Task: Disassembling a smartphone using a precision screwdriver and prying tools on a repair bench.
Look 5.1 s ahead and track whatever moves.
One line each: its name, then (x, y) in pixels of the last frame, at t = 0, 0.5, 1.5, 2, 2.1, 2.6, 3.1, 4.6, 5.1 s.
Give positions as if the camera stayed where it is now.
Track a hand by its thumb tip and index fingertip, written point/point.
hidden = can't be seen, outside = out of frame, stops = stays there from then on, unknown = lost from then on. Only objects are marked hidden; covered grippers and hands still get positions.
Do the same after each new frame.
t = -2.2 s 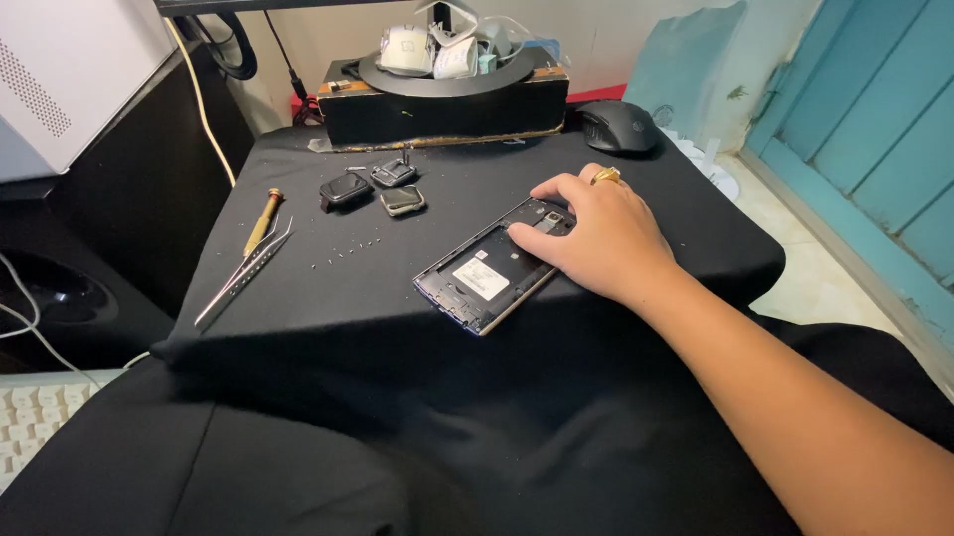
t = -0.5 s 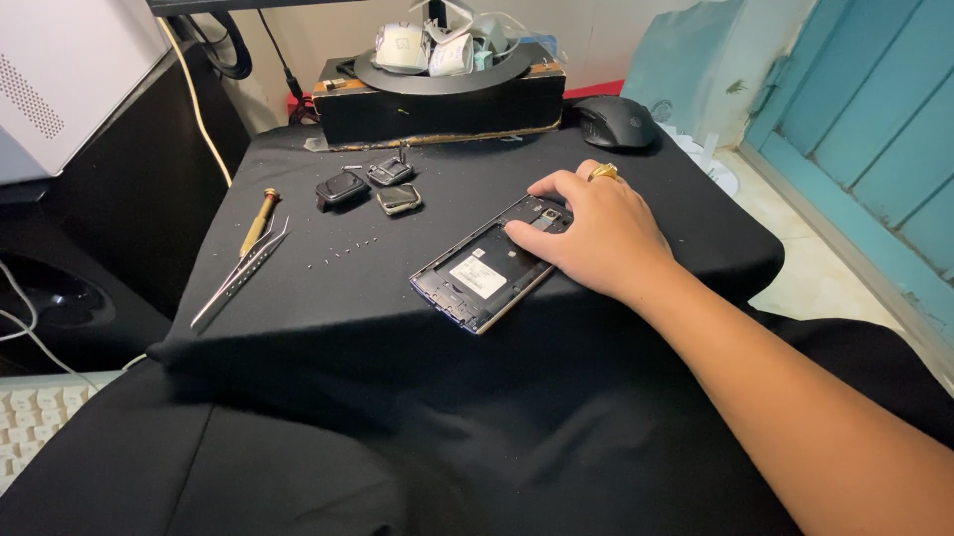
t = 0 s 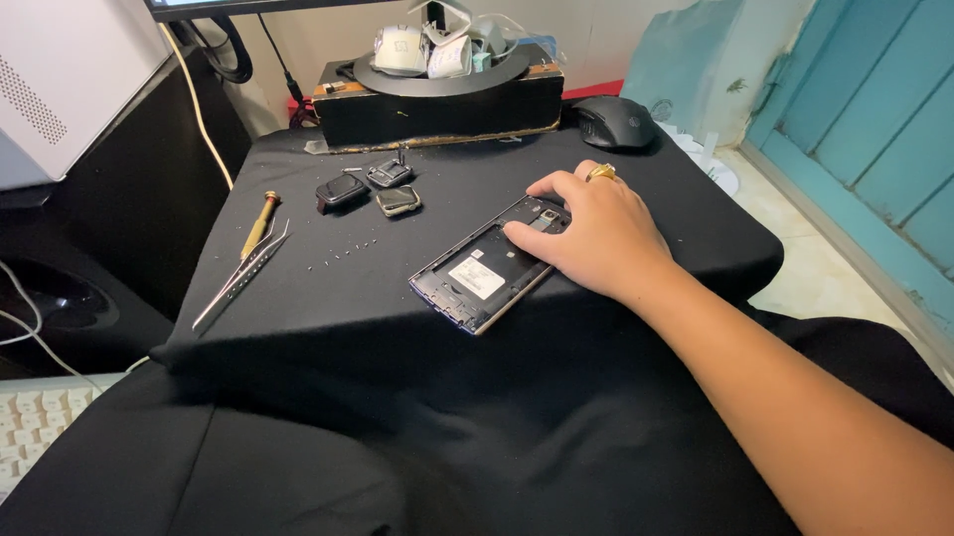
gold precision screwdriver: hidden (114, 299) (383, 209) (420, 202) (429, 200) (421, 200) (423, 203) (332, 190) (333, 224)

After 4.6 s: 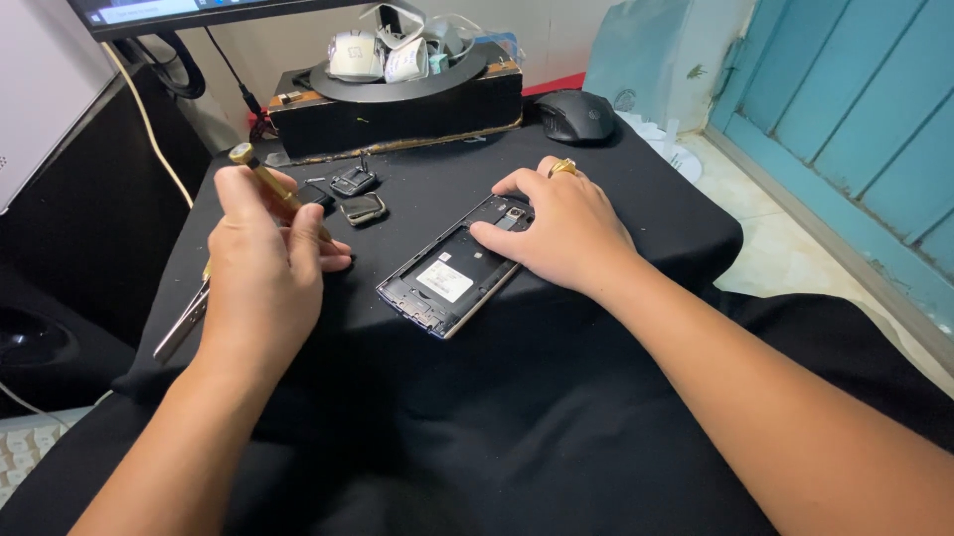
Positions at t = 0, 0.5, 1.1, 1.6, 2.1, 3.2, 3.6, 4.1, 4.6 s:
gold precision screwdriver: (288, 199) (287, 233) (327, 232) (357, 220) (353, 223) (348, 225) (324, 219) (242, 215) (273, 207)
left hand: (305, 207)/(285, 194) (302, 239)/(221, 173) (347, 241)/(288, 156) (368, 240)/(351, 141) (364, 242)/(340, 141) (362, 259)/(325, 142) (347, 250)/(280, 136) (266, 225)/(239, 201) (288, 216)/(267, 195)

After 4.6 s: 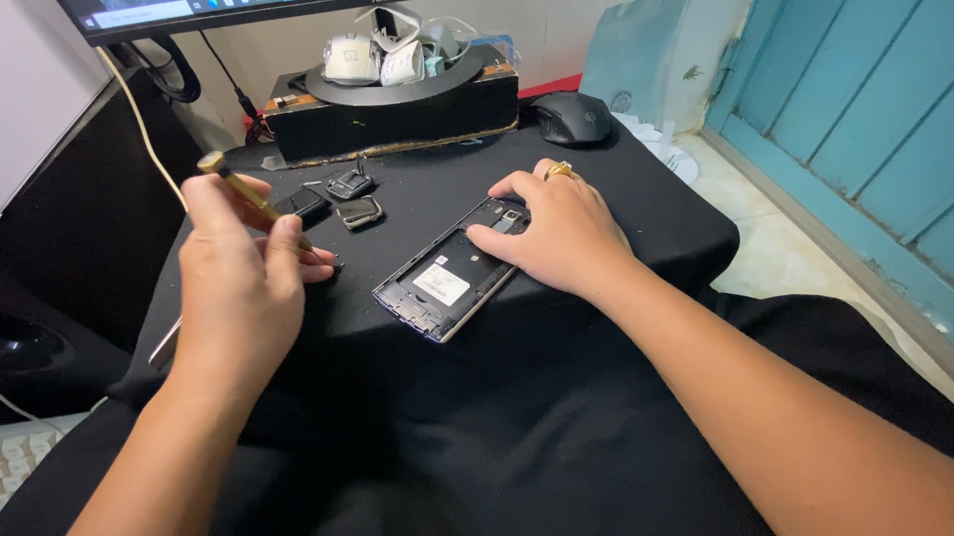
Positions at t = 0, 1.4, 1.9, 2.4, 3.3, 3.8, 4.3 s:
gold precision screwdriver: (268, 211) (391, 235) (384, 226) (384, 227) (301, 208) (357, 238) (354, 235)
left hand: (283, 220)/(262, 199) (401, 260)/(390, 153) (389, 247)/(375, 143) (393, 251)/(372, 145) (340, 235)/(251, 137) (374, 257)/(319, 161) (370, 250)/(314, 157)

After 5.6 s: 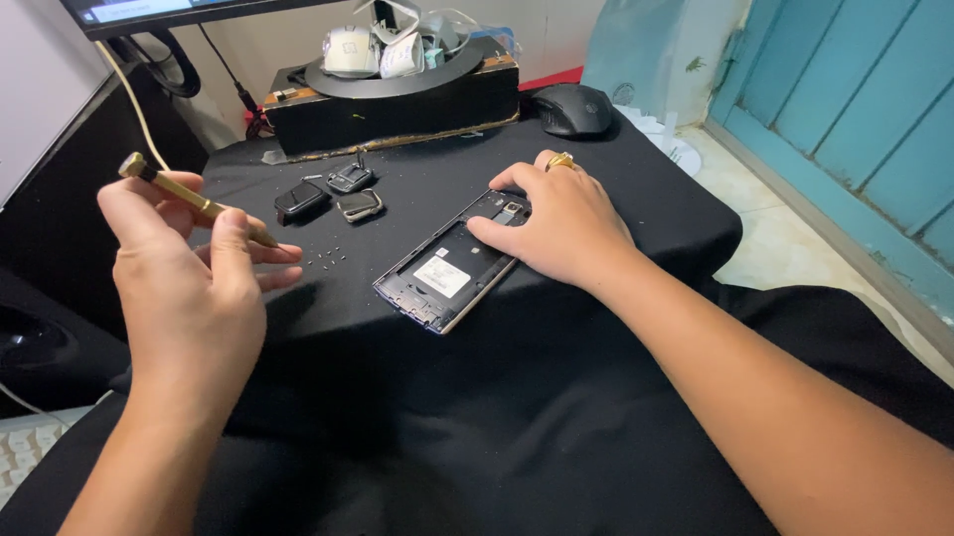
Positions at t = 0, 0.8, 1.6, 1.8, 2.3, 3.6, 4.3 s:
gold precision screwdriver: (213, 211) (339, 237) (369, 230) (370, 235) (368, 238) (253, 219) (328, 245)
left hand: (230, 216)/(203, 194) (355, 248)/(301, 167) (377, 251)/(354, 149) (381, 254)/(349, 150) (375, 262)/(344, 152) (268, 227)/(244, 206) (351, 254)/(274, 172)

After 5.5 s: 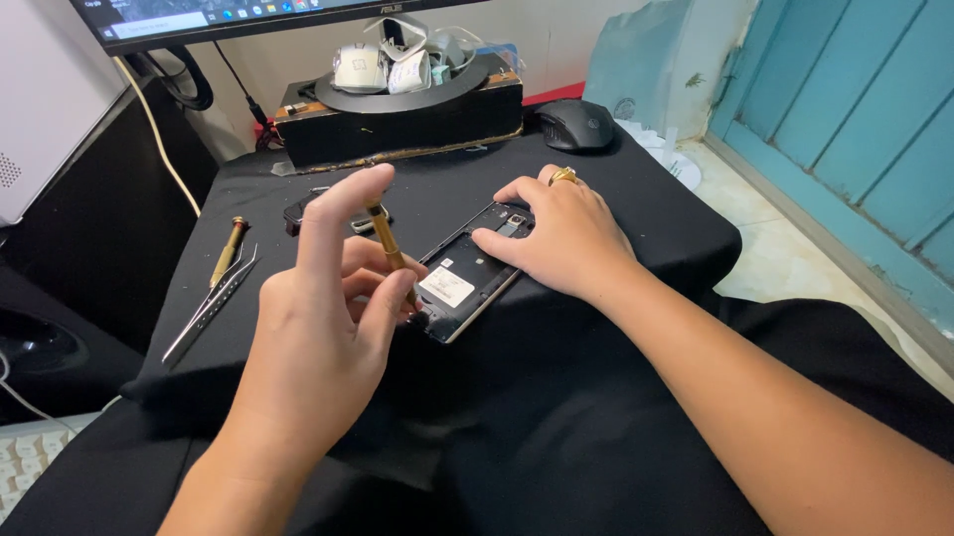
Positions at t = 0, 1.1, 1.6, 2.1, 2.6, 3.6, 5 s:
gold precision screwdriver: (396, 261) (390, 260) (395, 263) (388, 264) (379, 259) (247, 232) (423, 277)
left hand: (406, 283)/(384, 182) (388, 282)/(370, 183) (396, 280)/(379, 178) (392, 280)/(368, 180) (399, 282)/(345, 171) (257, 235)/(235, 222) (419, 299)/(412, 199)

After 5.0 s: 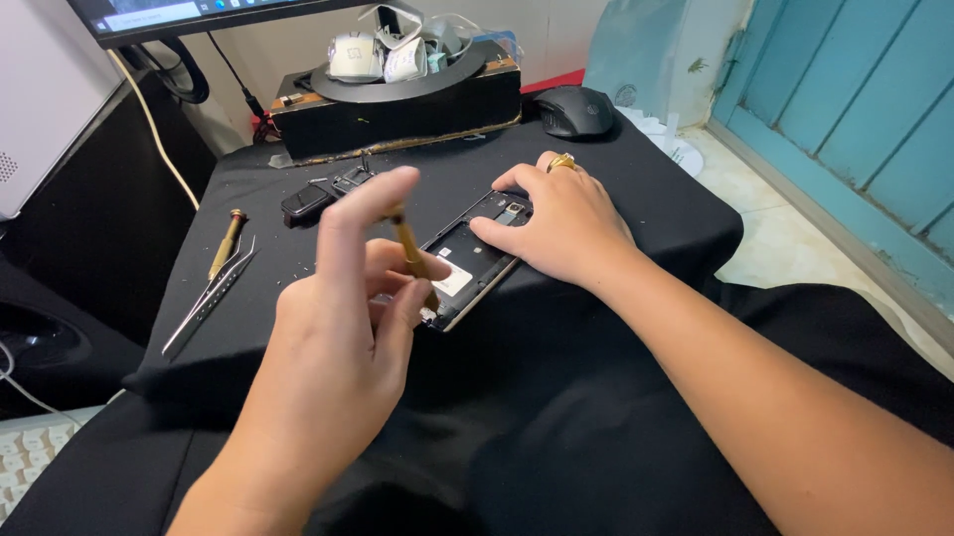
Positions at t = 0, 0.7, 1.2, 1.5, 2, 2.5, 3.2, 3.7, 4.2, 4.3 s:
gold precision screwdriver: (417, 265) (417, 261) (410, 263) (390, 259) (216, 245) (209, 231) (390, 256) (435, 257) (418, 252) (419, 252)
left hand: (414, 287)/(405, 186) (420, 285)/(407, 173) (412, 291)/(388, 174) (405, 281)/(345, 170) (233, 247)/(209, 235) (218, 224)/(192, 215) (401, 267)/(352, 180) (435, 279)/(443, 183) (418, 261)/(407, 163) (420, 263)/(406, 164)

